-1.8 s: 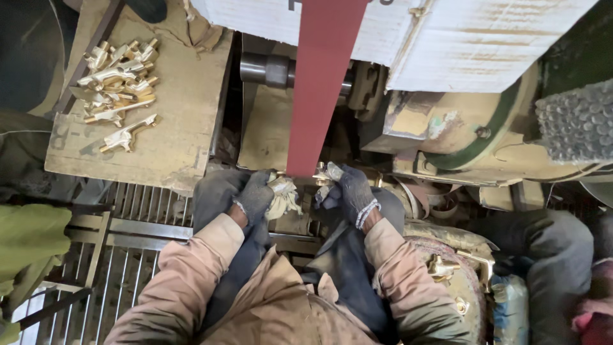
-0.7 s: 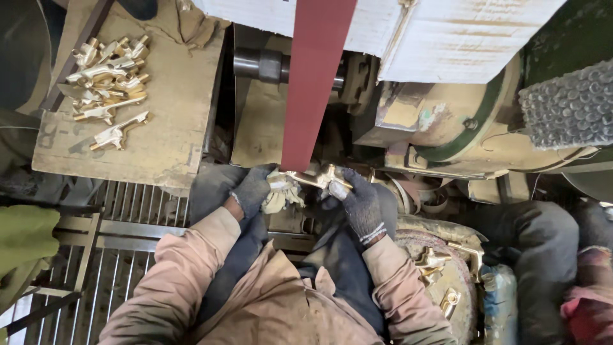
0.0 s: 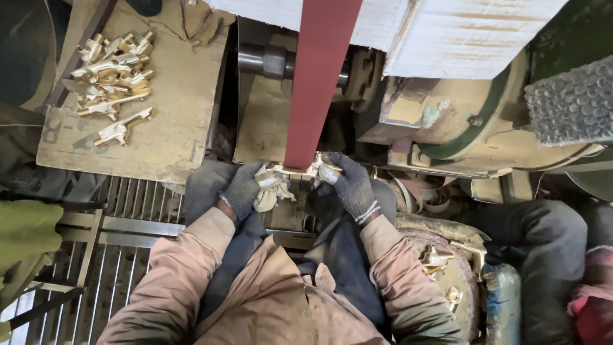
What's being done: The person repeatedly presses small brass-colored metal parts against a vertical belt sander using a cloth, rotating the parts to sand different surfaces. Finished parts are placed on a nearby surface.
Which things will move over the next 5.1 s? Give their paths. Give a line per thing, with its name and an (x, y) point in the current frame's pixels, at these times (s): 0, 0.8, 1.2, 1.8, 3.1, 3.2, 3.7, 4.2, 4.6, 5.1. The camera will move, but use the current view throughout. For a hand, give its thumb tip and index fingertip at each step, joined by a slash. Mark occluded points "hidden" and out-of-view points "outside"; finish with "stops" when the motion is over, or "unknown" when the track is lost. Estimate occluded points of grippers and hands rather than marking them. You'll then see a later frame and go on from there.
brass metal part: (305, 172) (299, 225) (346, 224) (470, 301) hidden hidden hidden hidden hidden hidden
brass metal part: (121, 127) (121, 127) (121, 127) (121, 127) (127, 119) (126, 119) (146, 154) (263, 225) (326, 225) (314, 191)
dirty beige cloth: (272, 192) (265, 217) (275, 205) (282, 210) (108, 133) (109, 133) (127, 188) (210, 255) (261, 225) (277, 202)
left hand: (277, 177)/(283, 171) (277, 207)/(291, 193) (279, 201)/(289, 190) (288, 207)/(297, 198) (124, 133)/(100, 117) (122, 142)/(99, 124) (122, 174)/(128, 158) (215, 271)/(236, 232) (271, 238)/(274, 208) (291, 207)/(294, 185)
right hand: (323, 169)/(320, 158) (313, 253)/(304, 239) (348, 266)/(349, 231) (469, 322)/(468, 309) (344, 211)/(346, 193) (343, 210)/(345, 191) (346, 217)/(348, 199) (305, 246)/(302, 199) (353, 225)/(343, 204) (329, 207)/(341, 188)

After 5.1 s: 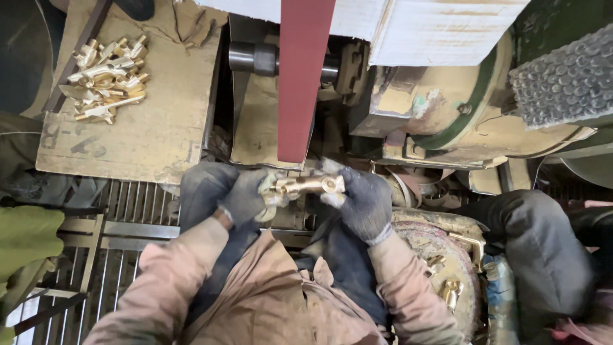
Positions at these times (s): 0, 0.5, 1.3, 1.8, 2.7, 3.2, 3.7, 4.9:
brass metal part: (308, 185) (304, 166) (298, 163) (292, 163) (288, 181) (298, 218) (275, 169) (275, 157)
dirty beige cloth: (271, 196) (275, 183) (279, 190) (278, 193) (260, 206) (251, 219) (243, 184) (251, 176)
left hand: (286, 200)/(288, 179) (293, 178)/(288, 159) (291, 183)/(291, 171) (291, 184)/(297, 175) (271, 199)/(276, 189) (259, 228)/(272, 197) (252, 171)/(258, 150) (260, 157)/(263, 140)
right hand: (321, 197)/(333, 179) (317, 171)/(323, 155) (306, 149)/(309, 124) (304, 132)/(302, 127) (314, 162)/(310, 159) (324, 237)/(321, 200) (305, 183)/(306, 170) (307, 163)/(301, 155)

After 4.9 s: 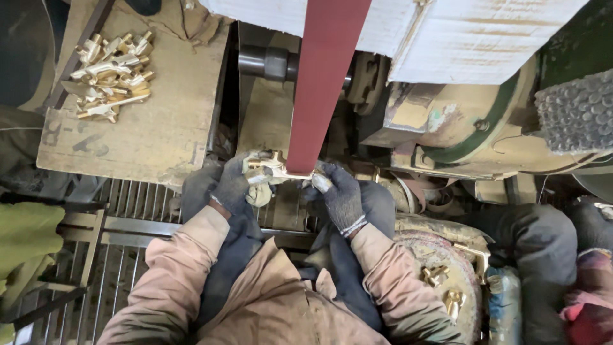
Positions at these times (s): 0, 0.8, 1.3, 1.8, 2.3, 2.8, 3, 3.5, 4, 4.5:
brass metal part: (285, 171) (281, 164) (285, 171) (284, 171) (287, 172) (301, 225) (317, 239) (361, 235) (307, 262) (309, 220)
dirty beige cloth: (259, 188) (261, 181) (258, 186) (259, 189) (264, 191) (260, 248) (276, 259) (204, 233) (268, 238) (263, 222)
left hand: (269, 169)/(273, 151) (264, 160)/(269, 153) (264, 167)/(271, 161) (264, 169)/(269, 159) (267, 167)/(272, 167) (277, 250)/(279, 217) (289, 265)/(299, 236) (231, 243)/(198, 201) (280, 256)/(282, 222) (279, 236)/(279, 208)
right hand: (318, 176)/(311, 167) (313, 177)/(311, 169) (313, 182)/(311, 171) (314, 181)/(309, 169) (316, 177)/(311, 172) (333, 225)/(332, 194) (357, 245)/(342, 210) (387, 235)/(357, 220) (334, 260)/(317, 244) (327, 234)/(327, 202)

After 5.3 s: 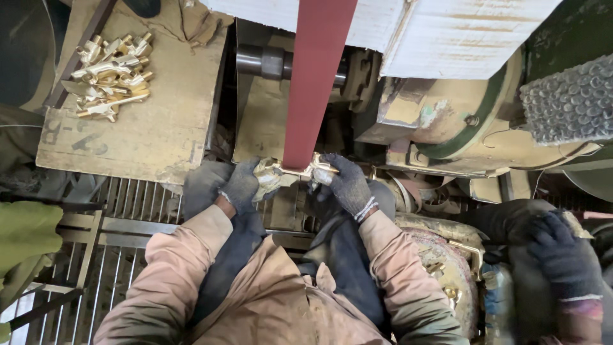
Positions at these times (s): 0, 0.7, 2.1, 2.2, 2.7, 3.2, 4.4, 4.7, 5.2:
brass metal part: (301, 172) (297, 171) (307, 212) (312, 220) (312, 180) (309, 175) (437, 254) (457, 298) hidden
dirty beige cloth: (269, 180) (271, 178) (272, 212) (271, 217) (277, 187) (279, 183) (285, 202) (285, 203) (282, 199)
left hand: (277, 170)/(280, 164) (277, 164)/(281, 162) (277, 214)/(286, 200) (277, 220)/(289, 202) (287, 181)/(294, 171) (286, 171)/(293, 163) (290, 204)/(298, 191) (290, 207)/(296, 199) (284, 199)/(288, 188)
right hand: (318, 174)/(317, 161) (313, 157)/(308, 165) (332, 221)/(328, 204) (335, 229)/(337, 206) (333, 188)/(330, 174) (331, 180)/(326, 169) (438, 291)/(434, 269) (460, 310)/(461, 304) (439, 286)/(444, 278)

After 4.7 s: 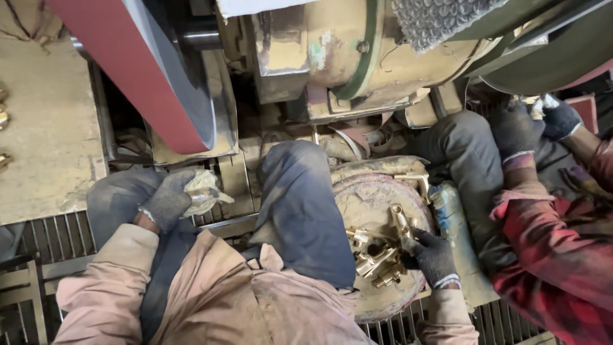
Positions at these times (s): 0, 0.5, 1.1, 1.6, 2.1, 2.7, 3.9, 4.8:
brass metal part: (4, 161) (4, 161) (4, 161) outside outside outside (285, 203) (236, 228)
dirty beige cloth: (203, 193) (195, 190) outside outside outside hidden hidden (186, 263)
left hand: (210, 195)/(214, 185) (198, 190)/(199, 176) outside outside outside outside (255, 225)/(248, 202) (199, 268)/(205, 241)
right hand: (407, 239)/(408, 232) (379, 225)/(383, 215) (239, 200)/(233, 177) (237, 190)/(240, 181) (239, 193)/(242, 181) (244, 194)/(240, 177) (317, 252)/(311, 202) (228, 302)/(214, 247)

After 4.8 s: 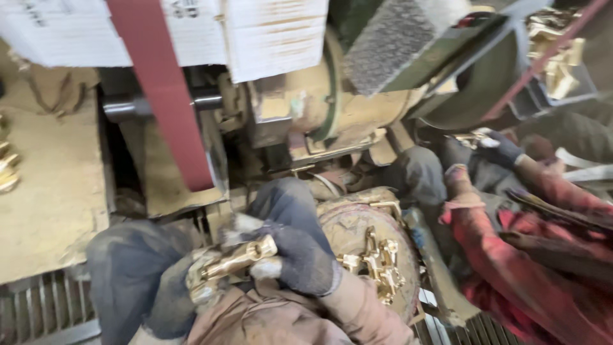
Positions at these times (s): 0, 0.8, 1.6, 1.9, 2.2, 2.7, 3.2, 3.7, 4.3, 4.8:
brass metal part: (236, 260) (216, 193) (195, 190) (191, 193) (187, 195) (188, 194) (196, 231) (182, 247) (199, 225) (202, 190)
dirty beige cloth: (203, 277) (193, 214) (191, 218) (196, 225) (195, 225) (184, 221) (164, 247) (159, 260) (176, 246) (191, 220)
left hand: (214, 280)/(218, 256) (213, 212)/(209, 200) (210, 207)/(204, 192) (211, 208)/(212, 202) (206, 208)/(209, 202) (194, 201)/(200, 196) (179, 230)/(183, 215) (174, 244)/(171, 218) (198, 246)/(196, 213) (204, 209)/(208, 192)
right hand: (257, 270)/(243, 231) (231, 195)/(228, 168) (204, 180)/(201, 153) (191, 165)/(189, 151) (185, 151)/(186, 149) (189, 163)/(191, 162) (226, 231)/(221, 211) (228, 236)/(222, 219) (229, 221)/(222, 191) (212, 177)/(209, 156)

